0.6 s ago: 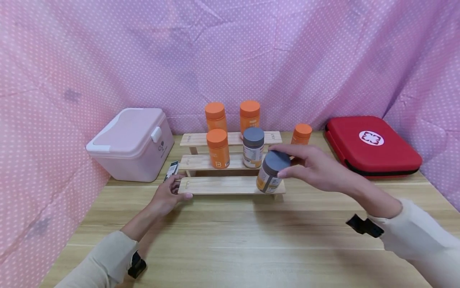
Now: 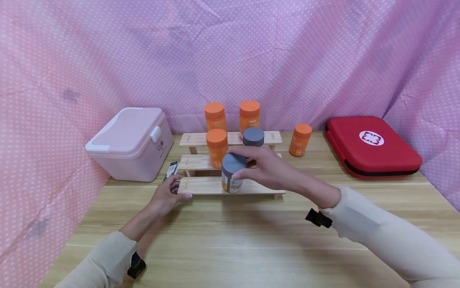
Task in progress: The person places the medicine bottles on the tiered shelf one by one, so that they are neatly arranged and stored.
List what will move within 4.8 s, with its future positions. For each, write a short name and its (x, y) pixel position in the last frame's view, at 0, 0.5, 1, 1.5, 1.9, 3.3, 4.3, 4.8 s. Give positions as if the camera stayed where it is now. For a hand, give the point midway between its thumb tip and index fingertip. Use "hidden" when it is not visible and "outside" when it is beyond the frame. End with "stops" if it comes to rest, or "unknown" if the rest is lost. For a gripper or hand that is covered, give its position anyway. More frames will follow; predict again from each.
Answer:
white medicine bottle with gray cap: (233, 173) (222, 177) stops
right hand: (227, 168) (212, 172) (210, 170) (209, 172) (209, 171) (303, 161) (307, 126) (302, 130)

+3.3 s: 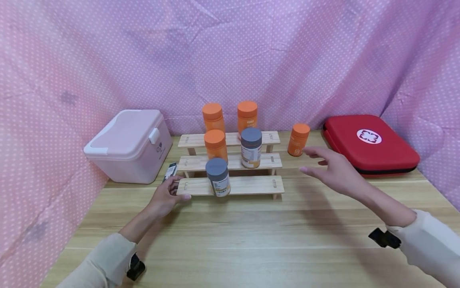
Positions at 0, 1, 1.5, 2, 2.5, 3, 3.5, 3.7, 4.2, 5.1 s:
orange medicine bottle: (298, 139) (298, 139) (298, 139) (298, 139) (302, 140) (311, 149) (308, 160) (297, 164) (261, 173) (255, 174)
right hand: (301, 160) (305, 125) (300, 130) (300, 130) (305, 130) (314, 141) (313, 152) (302, 155) (263, 165) (254, 167)

